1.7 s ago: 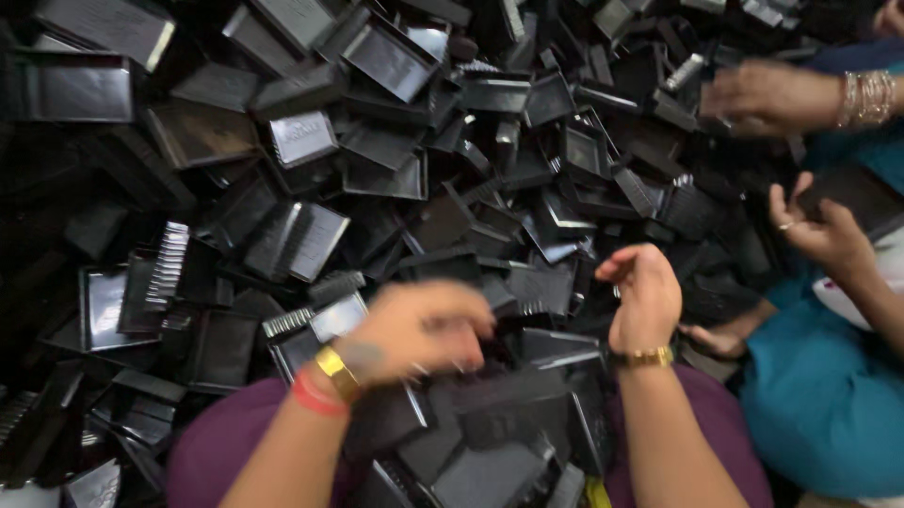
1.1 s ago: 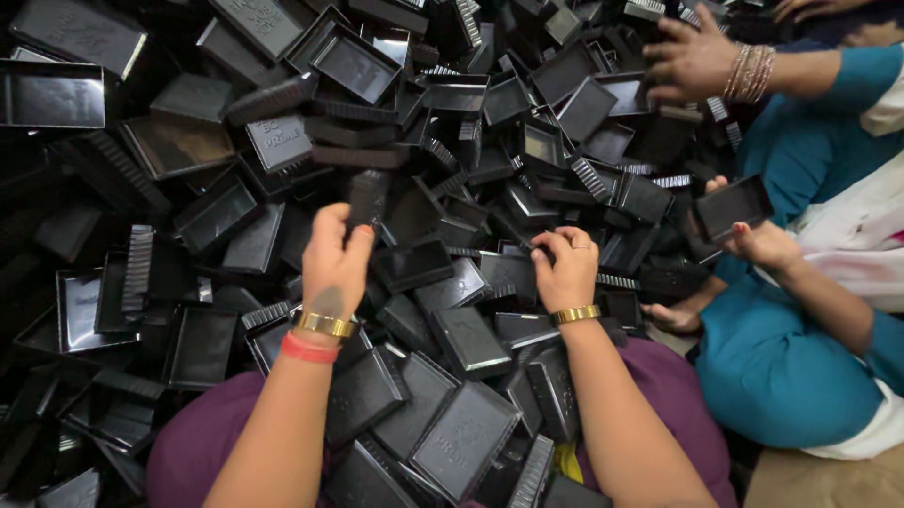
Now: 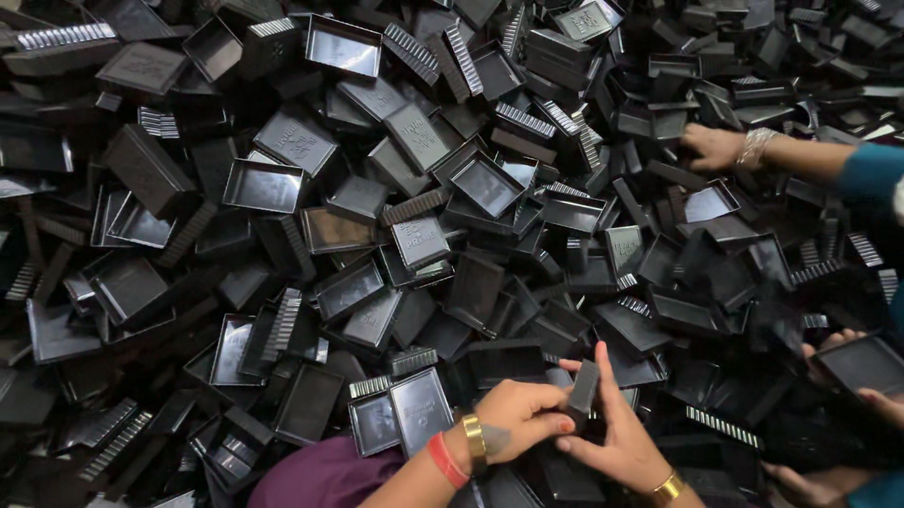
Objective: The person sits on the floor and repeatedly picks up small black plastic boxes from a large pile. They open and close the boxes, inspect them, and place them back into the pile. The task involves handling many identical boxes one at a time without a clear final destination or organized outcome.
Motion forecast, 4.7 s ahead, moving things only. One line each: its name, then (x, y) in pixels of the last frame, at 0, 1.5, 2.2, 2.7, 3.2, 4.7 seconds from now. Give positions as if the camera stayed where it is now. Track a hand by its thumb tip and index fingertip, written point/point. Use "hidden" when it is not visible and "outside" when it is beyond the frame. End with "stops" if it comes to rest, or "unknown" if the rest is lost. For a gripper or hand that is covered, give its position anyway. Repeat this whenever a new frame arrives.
black ribbed plastic box half: (582, 392) (544, 372) (545, 376) (543, 370) (545, 381) (578, 342)
left hand: (568, 424)/(571, 411) (483, 179)/(439, 152) (709, 239)/(692, 231) (394, 142)/(339, 142) (560, 145)/(529, 106) (369, 247)/(317, 243)
right hand: (563, 442)/(604, 343) (536, 413)/(561, 337) (539, 410)/(550, 344) (538, 400)/(545, 341) (540, 413)/(545, 349) (564, 371)/(574, 309)

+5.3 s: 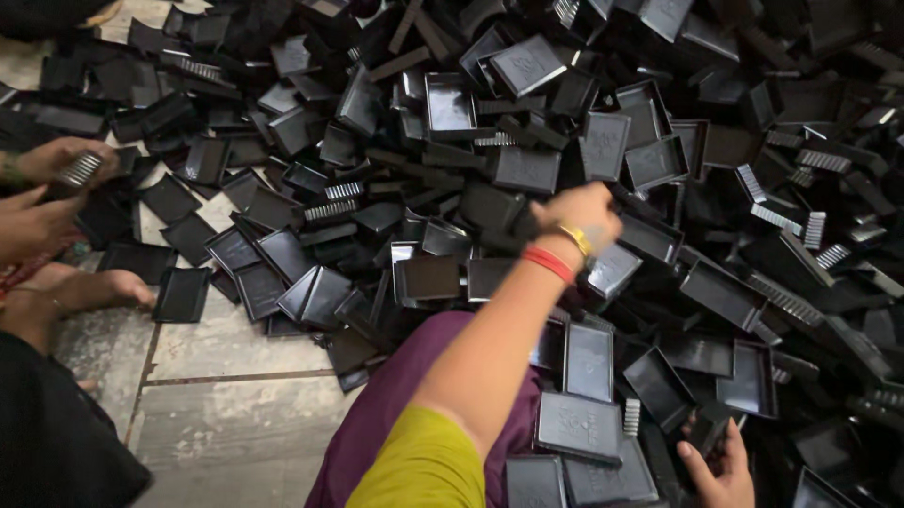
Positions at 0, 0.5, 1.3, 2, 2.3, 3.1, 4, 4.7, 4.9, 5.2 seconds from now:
black ribbed plastic box half: (710, 428) (691, 422) (678, 429) (654, 418) (693, 452) (715, 459) (648, 487) stops
black plastic box lid: hidden hidden hidden hidden (694, 436) (717, 445) hidden hidden hidden hidden
black ribbed plastic box half: hidden hidden hidden hidden hidden hidden (761, 488) (768, 503) (750, 495) outside
black plastic box lid: hidden hidden hidden hidden hidden hidden (698, 391) (698, 391) (723, 434) (766, 432)
left hand: (610, 221)/(605, 206) (412, 187)/(408, 188) (457, 204)/(432, 211) (629, 320)/(629, 309) (718, 421)/(728, 386) (702, 478)/(709, 413) (621, 328)/(616, 320) (681, 409)/(716, 401) (665, 434)/(712, 385) (705, 442)/(729, 383)
right hand: (676, 436)/(714, 395) (667, 440)/(709, 407) (653, 446)/(704, 409) (629, 440)/(700, 408) (706, 467)/(691, 417) (725, 485)/(737, 455) (722, 497)/(690, 451) outside/(794, 472) (787, 507)/(784, 467) outside/(818, 493)

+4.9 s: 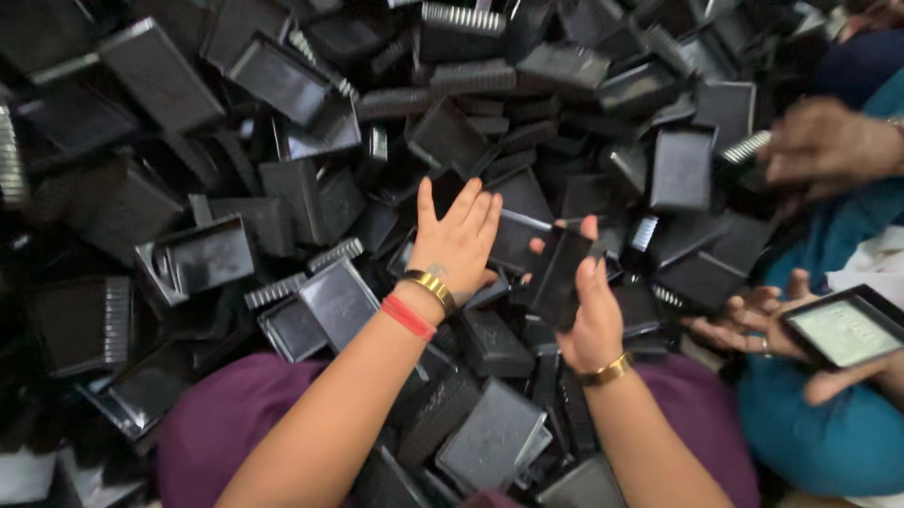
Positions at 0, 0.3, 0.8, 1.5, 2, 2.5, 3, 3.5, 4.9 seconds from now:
black ribbed plastic box half: (561, 278) (591, 274) (593, 252) (519, 267) (495, 402) (495, 402) (495, 402) (495, 402) hidden
black plastic box lid: (517, 243) (526, 225) (553, 282) (506, 270) hidden hidden hidden hidden hidden
black ribbed plastic box half: hidden hidden hidden hidden hidden (535, 296) (549, 278) (560, 269) (483, 348)
left hand: (495, 269)/(495, 197) (513, 259)/(489, 196) (540, 325)/(523, 254) (509, 269)/(477, 225) (553, 390)/(546, 345) (503, 259)/(499, 252) (341, 312)/(376, 255) (448, 487)/(448, 376) (458, 287)/(449, 295)
right hand: (591, 262)/(585, 217) (616, 265)/(618, 217) (599, 279)/(600, 224) (500, 326)/(534, 247) (645, 259)/(574, 260) (583, 296)/(523, 245) (592, 230)/(536, 239) (582, 231)/(543, 234) (532, 365)/(485, 295)

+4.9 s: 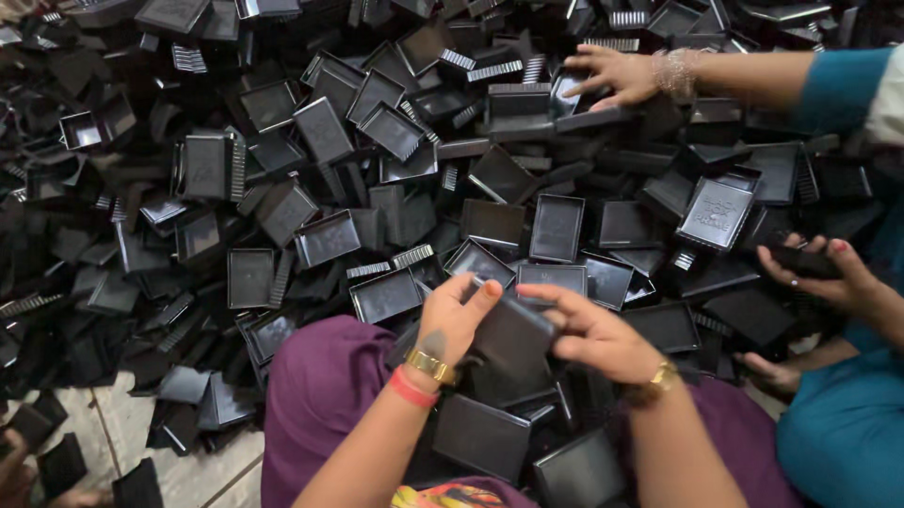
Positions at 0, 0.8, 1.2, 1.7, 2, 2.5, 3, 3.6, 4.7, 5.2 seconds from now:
black ribbed plastic box half: (514, 339) (555, 295) (603, 275) (601, 283) (610, 292) (580, 273) (624, 270) (675, 293) (618, 242) hidden
closed black plastic boxes: hidden hidden hidden hidden hidden hidden hidden hidden (454, 311) (442, 333)
closed black plastic box: hidden hidden hidden hidden hidden hidden hidden hidden (544, 314) (588, 294)
left hand: (497, 285)/(494, 298) (520, 314)/(525, 309) (338, 144)/(304, 146) (452, 153)/(430, 123) (519, 152)/(502, 123) (530, 184)/(498, 129) (480, 328)/(442, 278) (529, 370)/(508, 328) (443, 305)/(432, 288) (455, 334)/(423, 295)
right hand: (551, 352)/(519, 293) (534, 348)/(554, 251) (608, 284)/(595, 254) (618, 293)/(584, 256) (633, 302)/(602, 267) (589, 284)/(570, 257) (657, 277)/(606, 247) (714, 288)/(657, 259) (597, 272)/(675, 230) (577, 311)/(595, 305)

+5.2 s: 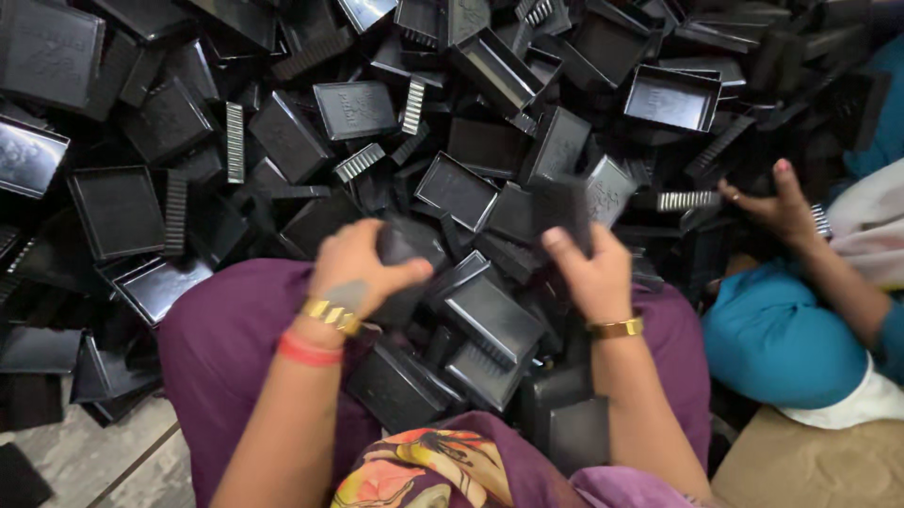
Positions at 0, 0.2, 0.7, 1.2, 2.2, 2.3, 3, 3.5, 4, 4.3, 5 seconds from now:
closed black plastic boxes: (405, 261) (329, 222) (441, 259) hidden hidden hidden hidden hidden hidden hidden hidden
closed black plastic box: (562, 214) (610, 215) (486, 331) (691, 296) hidden hidden hidden hidden hidden hidden hidden
stack of black plastic boxes: hidden hidden hidden hidden (455, 292) (447, 281) (470, 283) (553, 316) (888, 460) hidden hidden
left hand: (422, 262)/(379, 217) (342, 213)/(351, 195) (454, 284)/(418, 221) unknown
right hand: (551, 232)/(563, 224) (612, 230)/(592, 221) (501, 378)/(486, 290) (679, 316)/(661, 286) outside (633, 422)/(692, 349) (534, 334)/(577, 285) (627, 354)/(608, 275) (894, 462)/(866, 332) outside (566, 291)/(597, 258)

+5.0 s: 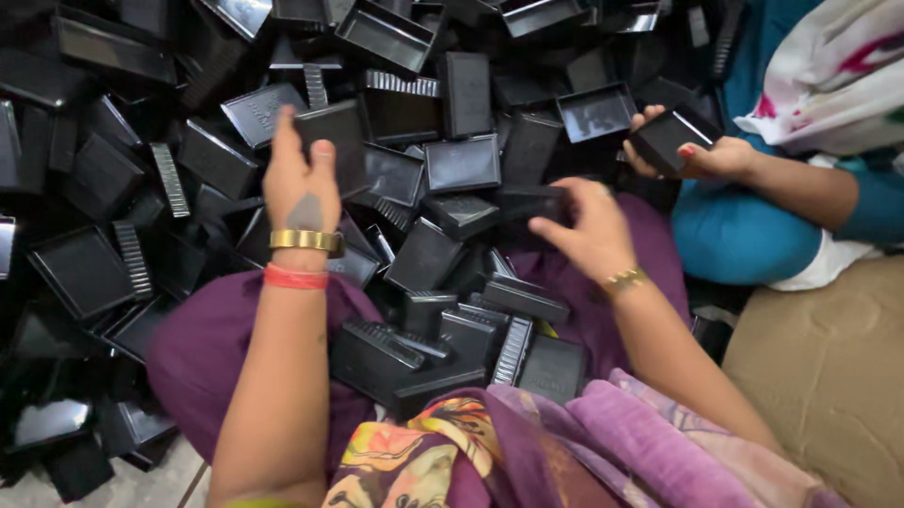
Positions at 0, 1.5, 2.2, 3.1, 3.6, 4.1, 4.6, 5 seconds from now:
black plastic box lid: (333, 148) (204, 128) (333, 187) (369, 187) (307, 192) (307, 192) (375, 166) (380, 183)
black ribbed plastic box: hidden hidden hidden (552, 187) (493, 205) (531, 267) (523, 317) (523, 317)
left hand: (328, 141)/(284, 99) (162, 173)/(198, 102) (298, 158)/(289, 141) (336, 154)/(331, 142) (463, 220)/(449, 146) (423, 191)/(383, 155) (431, 189)/(349, 151) (392, 145)/(378, 139)
right hand: (537, 228)/(558, 188) (523, 204)/(521, 176) (494, 190)/(483, 131) (553, 219)/(556, 142) (521, 227)/(514, 190) (528, 305)/(516, 259) (525, 149)/(567, 105) (493, 188)/(503, 125)

